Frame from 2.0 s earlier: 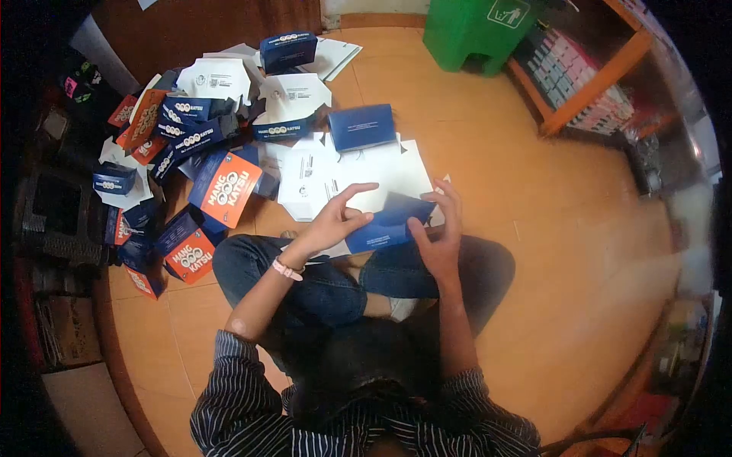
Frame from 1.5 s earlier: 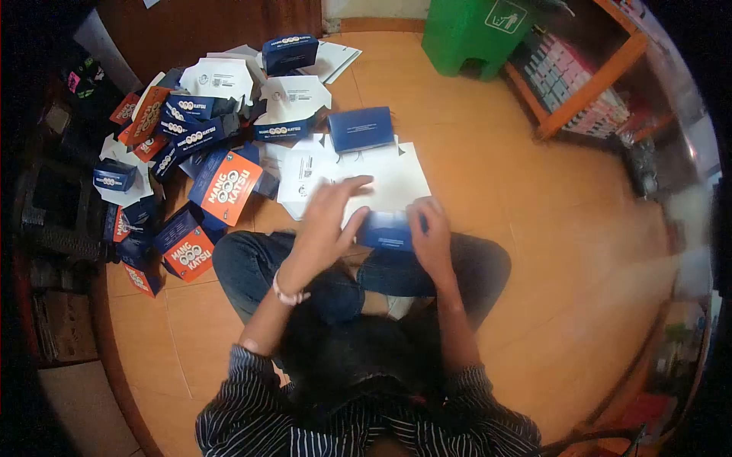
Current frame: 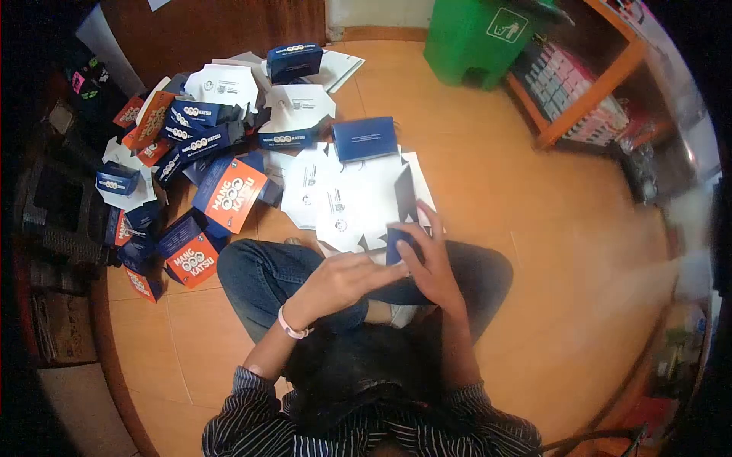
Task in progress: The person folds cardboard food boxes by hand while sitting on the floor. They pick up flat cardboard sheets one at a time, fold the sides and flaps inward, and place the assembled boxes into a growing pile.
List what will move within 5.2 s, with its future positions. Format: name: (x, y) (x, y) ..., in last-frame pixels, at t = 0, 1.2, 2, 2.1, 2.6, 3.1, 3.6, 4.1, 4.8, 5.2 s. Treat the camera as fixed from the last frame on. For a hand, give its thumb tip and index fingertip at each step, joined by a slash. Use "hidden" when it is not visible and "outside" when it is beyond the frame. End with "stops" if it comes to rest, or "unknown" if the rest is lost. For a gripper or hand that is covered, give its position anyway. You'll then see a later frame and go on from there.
navy and orange cardboard food box: (398, 234) (406, 237) (396, 220) (398, 223) (253, 48) (209, 57) stops
navy and orange cardboard food box: (366, 200) (366, 200) (366, 200) (366, 200) (366, 200) (387, 199) (393, 199) (387, 256) (404, 221) (440, 177)
left hand: (373, 278)/(391, 257) (357, 245)/(334, 216) (381, 240)/(384, 214) (383, 247)/(387, 214) (259, 112)/(252, 75) (379, 247)/(385, 220) (395, 207)/(393, 206) (390, 250)/(388, 253) (396, 230)/(384, 212) (369, 217)/(317, 164)
right hand: (404, 244)/(403, 232) (423, 240)/(427, 245) (409, 233)/(411, 245) (407, 231)/(408, 242) (402, 254)/(410, 204) (507, 355)/(485, 309) (469, 250)/(472, 234) (408, 253)/(407, 241) (454, 235)/(453, 241) (501, 236)/(486, 222)

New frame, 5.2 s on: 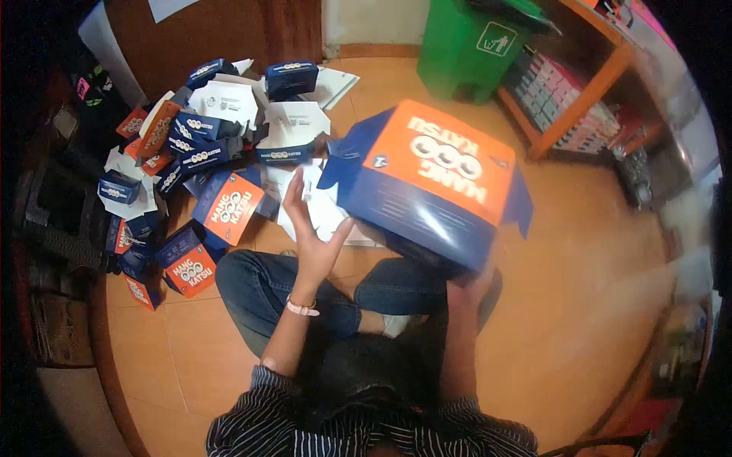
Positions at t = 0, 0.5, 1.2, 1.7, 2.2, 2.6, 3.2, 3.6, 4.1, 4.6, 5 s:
navy and orange cardboard food box: (426, 189) (391, 233) (373, 256) (371, 263) (383, 243) (383, 219) (346, 202) (164, 78) (228, 148) (303, 203) (303, 203)
navy and orange cardboard food box: (315, 206) (315, 206) (315, 206) (315, 206) (315, 206) (315, 206) (315, 206) (315, 206) (345, 200) (370, 249) (363, 265)
left hand: (358, 227)/(310, 177) (363, 271)/(381, 248) (359, 247)/(355, 223) (358, 249)/(357, 222) (343, 238)/(316, 212) (373, 245)/(369, 223) (339, 226)/(353, 204) (317, 169)/(314, 133) (356, 213)/(362, 203) (379, 239)/(380, 216) (372, 253)/(379, 219)
right hand: (486, 244)/(472, 231) (407, 241)/(403, 222) (393, 254)/(398, 236) (378, 260)/(379, 250) (404, 240)/(412, 248) (403, 236)/(408, 248) (373, 244)/(379, 223) (402, 264)/(421, 229) (417, 272)/(430, 249) (403, 239)/(402, 218) (385, 259)/(382, 247)

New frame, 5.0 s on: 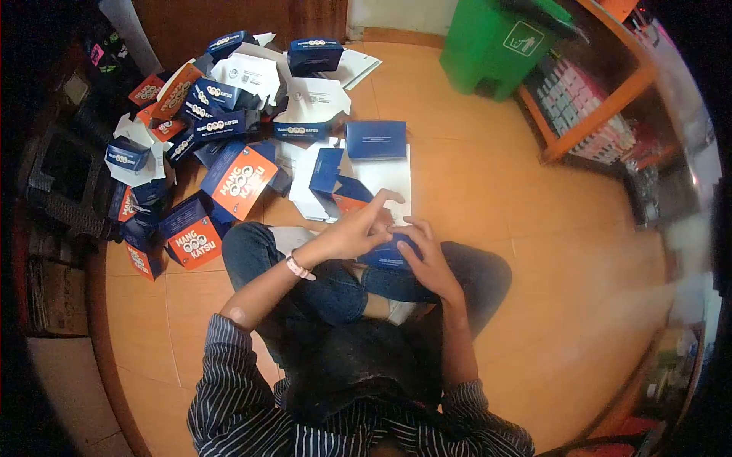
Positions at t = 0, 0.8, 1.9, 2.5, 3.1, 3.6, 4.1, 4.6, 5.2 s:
navy and orange cardboard food box: (383, 246) (448, 198) (404, 253) (393, 255) (412, 213) (248, 46) (185, 76) (199, 54) (199, 54)
left hand: (389, 235)/(400, 201) (433, 220)/(431, 196) (365, 256)/(374, 224) (364, 241)/(362, 210) (391, 248)/(402, 226) (257, 97)/(235, 64) (367, 228)/(380, 211) (362, 210)/(369, 195) (367, 214)/(380, 206)
right hand: (401, 243)/(399, 230) (479, 231)/(471, 230) (433, 250)/(428, 241) (406, 251)/(407, 245) (424, 239)/(429, 250) (374, 249)/(383, 208) (443, 243)/(452, 223) (414, 248)/(420, 233) (419, 251)/(423, 237)

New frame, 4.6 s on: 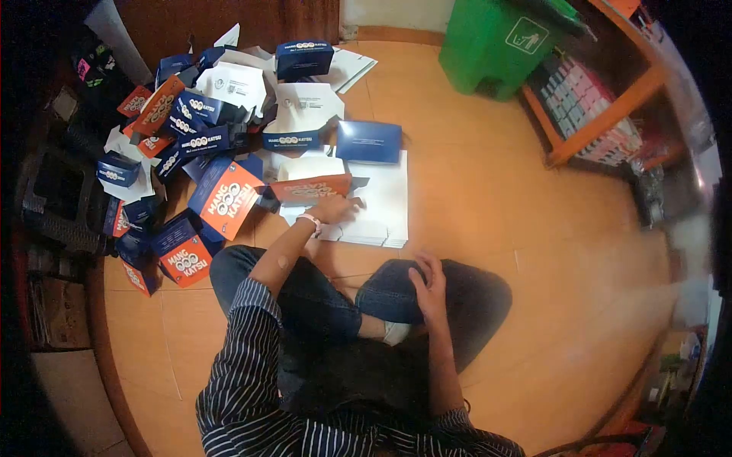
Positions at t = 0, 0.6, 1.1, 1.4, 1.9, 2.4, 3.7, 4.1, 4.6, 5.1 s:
navy and orange cardboard food box: (312, 179) (312, 179) (304, 161) (315, 165) stops
navy and orange cardboard food box: (366, 208) (356, 215) (368, 213) (390, 325) (381, 312) (388, 385) (467, 322) (461, 297) (401, 264) (401, 316)
navy and orange cardboard food box: hidden hidden hidden (338, 300) (378, 313) (380, 362) stops
left hand: (356, 226)/(363, 209) (361, 230)/(375, 221) (368, 201)/(369, 183) (381, 268)/(388, 241) (365, 259)/(370, 231) (391, 283)/(393, 263) (426, 308)/(447, 258) (426, 305)/(444, 263) (332, 250)/(307, 207) (358, 290)/(360, 262)
right hand: (409, 272)/(415, 255) (413, 275)/(419, 260) (424, 240)/(452, 218) (397, 244)/(465, 211) (440, 267)/(491, 233) (411, 290)/(411, 273) (469, 291)/(472, 303) (461, 281)/(463, 295) (501, 270)/(503, 252) (433, 308)/(432, 303)

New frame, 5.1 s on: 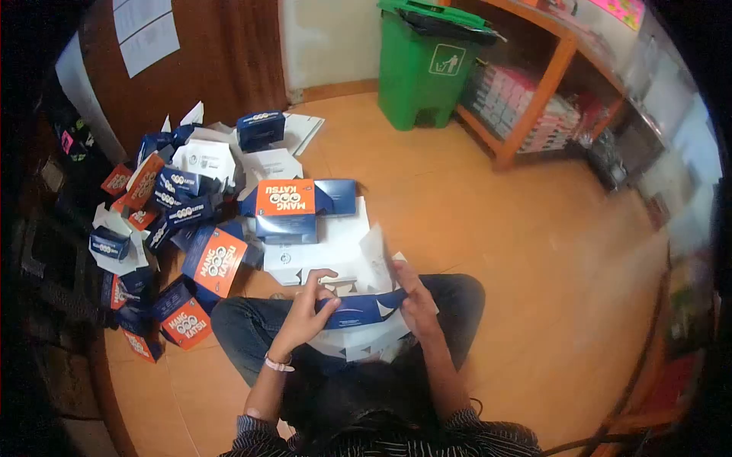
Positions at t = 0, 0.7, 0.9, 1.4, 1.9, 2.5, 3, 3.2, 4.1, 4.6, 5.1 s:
navy and orange cardboard food box: (366, 297) (365, 299) (366, 298) (393, 264) (317, 162) (214, 157) (246, 179) stops
navy and orange cardboard food box: (366, 337) (366, 337) (366, 337) (366, 337) (366, 337) (363, 309) (367, 315) (353, 318) (347, 273) (361, 241) (369, 229)
left hand: (338, 304)/(335, 281) (352, 296)/(348, 266) (352, 292)/(343, 262) (360, 275)/(338, 252) (287, 222)/(286, 194) (392, 344)/(399, 308) (374, 317)/(370, 304) (363, 317)/(359, 291) (358, 260)/(328, 233) (387, 261)/(386, 248) (355, 278)/(323, 228)
right hand: (402, 302)/(401, 299) (372, 291)/(373, 282) (375, 291)/(376, 288) (400, 271)/(410, 280) (359, 288)/(354, 263) (443, 291)/(444, 278) (412, 290)/(418, 271) (379, 299)/(379, 287) (430, 274)/(428, 286) (419, 265)/(421, 278) (446, 251)/(431, 244)

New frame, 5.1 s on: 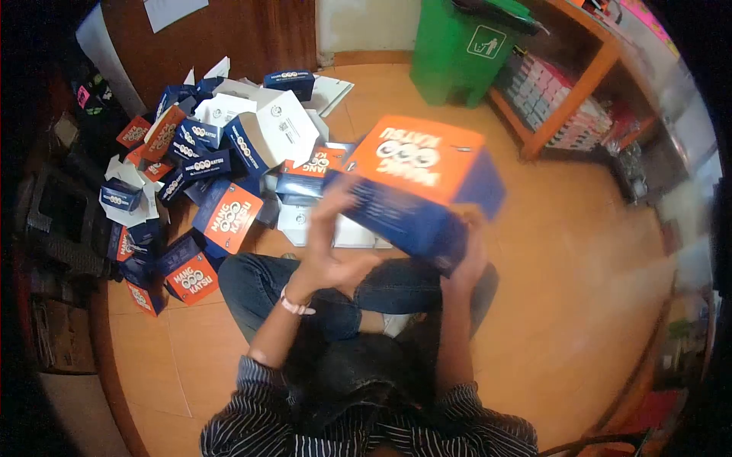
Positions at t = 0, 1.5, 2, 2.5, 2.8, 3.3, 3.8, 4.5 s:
navy and orange cardboard food box: (309, 173) (309, 173) (309, 173) (309, 173) (309, 173) (309, 173) (316, 165) (321, 182)
navy and orange cardboard food box: (414, 192) (372, 279) (376, 276) (385, 246) (364, 159) (202, 67) (225, 75) (225, 75)
navy and orange cardboard food box: (326, 226) (326, 226) (326, 226) (326, 226) (326, 226) (326, 226) (374, 172) (352, 246)
left hand: (380, 245)/(353, 188) (356, 267)/(354, 247) (337, 265)/(325, 243) (380, 278)/(380, 251) (343, 229)/(358, 199) (361, 232)/(369, 212) (356, 202)/(355, 189) (362, 243)/(364, 213)
right hand: (473, 231)/(458, 221) (379, 276)/(377, 264) (392, 271)/(393, 273) (401, 255)/(404, 261) (370, 234)/(378, 202) (429, 258)/(454, 228) (414, 256)/(430, 235) (391, 244)/(386, 242)

